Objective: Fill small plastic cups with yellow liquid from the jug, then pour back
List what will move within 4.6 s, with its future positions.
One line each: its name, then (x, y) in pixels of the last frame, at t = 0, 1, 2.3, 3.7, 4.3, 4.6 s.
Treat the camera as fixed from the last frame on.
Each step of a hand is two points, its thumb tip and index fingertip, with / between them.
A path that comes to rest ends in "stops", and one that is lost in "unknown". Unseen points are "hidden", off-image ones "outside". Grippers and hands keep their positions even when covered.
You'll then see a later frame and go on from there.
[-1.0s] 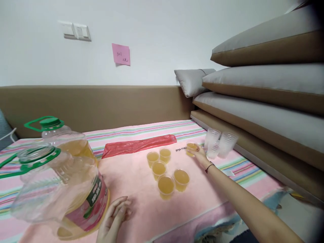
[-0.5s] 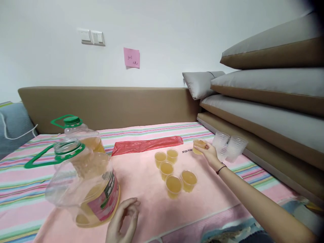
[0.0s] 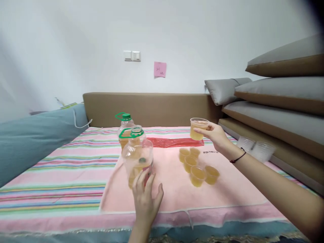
small clear plastic cup: (198, 129) (147, 131) (149, 129) (149, 126) stops
left hand: (156, 184)/(154, 174) (148, 183)/(126, 172) stops
right hand: (193, 129)/(194, 122) (141, 133)/(142, 125) (142, 135)/(144, 125) (142, 133)/(145, 124) stops

